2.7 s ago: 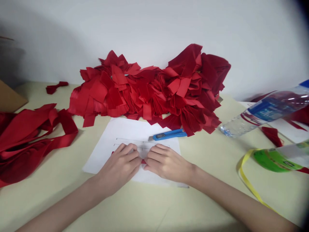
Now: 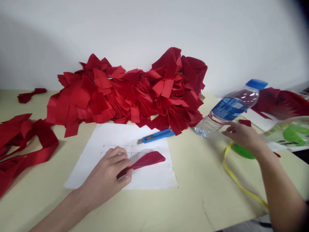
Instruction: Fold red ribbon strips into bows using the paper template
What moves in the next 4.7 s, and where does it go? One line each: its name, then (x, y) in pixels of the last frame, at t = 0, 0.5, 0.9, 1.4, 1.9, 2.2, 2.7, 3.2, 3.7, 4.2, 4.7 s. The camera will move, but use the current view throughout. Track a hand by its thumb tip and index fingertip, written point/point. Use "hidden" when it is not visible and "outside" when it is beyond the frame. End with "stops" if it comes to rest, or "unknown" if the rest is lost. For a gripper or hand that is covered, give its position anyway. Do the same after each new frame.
red ribbon bow: (133, 166) (131, 163) (129, 159) (123, 164) (124, 168) (126, 177) (110, 173) (127, 190) (123, 171) (127, 168) (125, 164)
thin red thread: hidden hidden hidden hidden (165, 162) (166, 169) (167, 159) (174, 144) (161, 154) (182, 151) (146, 154)
clear water bottle with blue label: (229, 109) (229, 109) (229, 109) (226, 112) (227, 116) stops
left hand: (130, 166)/(131, 174) (127, 164)/(129, 171) (129, 158)/(127, 166) (125, 155)/(134, 154) (126, 163)/(129, 173) (125, 172)/(127, 175) (111, 170)/(119, 171) (130, 187)/(135, 190) (125, 165)/(127, 174) (129, 163)/(132, 171) (126, 158)/(129, 168)

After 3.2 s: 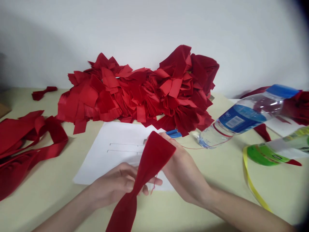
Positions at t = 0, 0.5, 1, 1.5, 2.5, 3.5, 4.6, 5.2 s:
red ribbon bow: (135, 191) (130, 171) (133, 168) (131, 164) (136, 171) (135, 170) (136, 163) (135, 161)
thin red thread: (183, 147) (169, 156) (192, 154) (153, 155) (145, 164) (155, 165) (177, 154) (146, 172)
left hand: (138, 188)/(142, 191) (132, 165)/(134, 174) (135, 163)/(139, 172) (133, 158)/(135, 169) (138, 165)/(142, 169) (137, 166)/(139, 175) (137, 160)/(144, 165) (136, 157)/(141, 164)
right hand: (161, 134)/(154, 148) (180, 153)/(186, 165) (142, 166)/(137, 167) (157, 155)/(161, 160) (144, 170)/(139, 173) (159, 171)/(146, 155) (136, 165)/(142, 170) (137, 162)/(135, 160)

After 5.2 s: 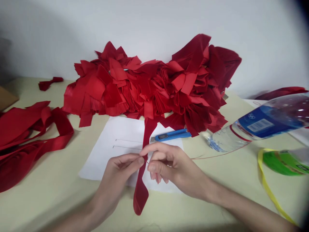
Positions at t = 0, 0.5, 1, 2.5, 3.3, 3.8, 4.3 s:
red ribbon bow: (144, 162) (145, 164) (147, 168) (146, 167) (144, 172) (161, 219) (149, 180)
thin red thread: (157, 175) (158, 178) (160, 180) (174, 183) (182, 172) (217, 158) (172, 157)
left hand: (145, 157)/(150, 165) (146, 161)/(151, 161) (150, 164)/(155, 163) (146, 163)/(150, 166) (147, 170)/(148, 174) (154, 227)/(162, 228) (144, 182)/(145, 183)
right hand: (148, 164)/(144, 161) (148, 163)/(158, 160) (149, 165)/(158, 158) (157, 166)/(154, 171) (157, 165)/(156, 167) (157, 201)/(156, 202) unknown

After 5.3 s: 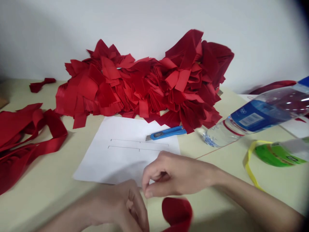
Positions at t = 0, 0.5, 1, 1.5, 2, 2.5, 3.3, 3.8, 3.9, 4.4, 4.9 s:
red ribbon bow: (174, 220) (138, 183) (147, 190) (141, 187) (173, 216) (143, 175) (143, 184) (144, 177) (144, 175) (141, 170) (141, 165)
thin red thread: (200, 157) (215, 162) (201, 158) (210, 155) (200, 157) (208, 156) (204, 158) (201, 158) (201, 157) (196, 154) (196, 156)
left hand: outside (140, 179)/(143, 181) (145, 195)/(145, 195) (144, 181)/(146, 181) outside/(154, 230) (143, 171)/(143, 174) (143, 176)/(149, 181) (146, 173)/(151, 170) (146, 170)/(151, 167) (145, 167)/(141, 170) (143, 163)/(147, 165)
right hand: (150, 193)/(148, 195) (161, 178)/(159, 189) (155, 191)/(151, 200) (159, 180)/(155, 189) (152, 200)/(148, 201) (158, 177)/(157, 186) (151, 175)/(143, 176) (147, 176)/(141, 178) (146, 173)/(142, 175) (143, 164)/(141, 167) (143, 161)/(146, 164)

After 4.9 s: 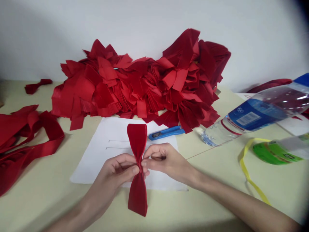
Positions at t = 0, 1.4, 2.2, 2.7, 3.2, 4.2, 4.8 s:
red ribbon bow: (139, 166) (127, 156) (128, 156) (139, 169) (136, 163) stops
blue utility knife: (165, 133) (161, 133) (158, 128) (162, 127) (166, 117) (166, 123) (166, 123)
thin red thread: (194, 156) (145, 151) (140, 151) (141, 157) (143, 164) (143, 159) (145, 163)
left hand: (141, 164)/(145, 166) (130, 151)/(132, 159) (131, 151)/(130, 157) (141, 166)/(142, 178) (138, 165)/(145, 171) (136, 157)/(139, 155) (138, 160)/(140, 156)
right hand: (141, 162)/(143, 165) (158, 140)/(157, 136) (152, 147)/(153, 140) (150, 147)/(153, 143) (154, 142)/(152, 140) (148, 158)/(149, 162) (149, 163)/(150, 167)

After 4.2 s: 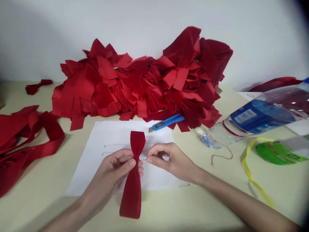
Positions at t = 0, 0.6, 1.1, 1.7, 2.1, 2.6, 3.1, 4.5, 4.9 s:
red ribbon bow: (136, 160) (136, 162) (139, 167) (147, 171) (148, 178) (144, 167) (141, 171) (138, 169) (138, 171)
left hand: (136, 158)/(140, 156) (138, 161)/(140, 156) (138, 164)/(141, 159) (144, 169)/(143, 169) (148, 174)/(145, 173) (145, 166)/(148, 160) (144, 169)/(145, 167) (139, 163)/(138, 152) (144, 170)/(141, 159)
right hand: (148, 159)/(149, 163) (149, 164)/(151, 168) (147, 162)/(144, 164) (149, 165)/(148, 166) (149, 165)/(148, 167) (146, 161)/(148, 164) (144, 167)/(145, 170) stops

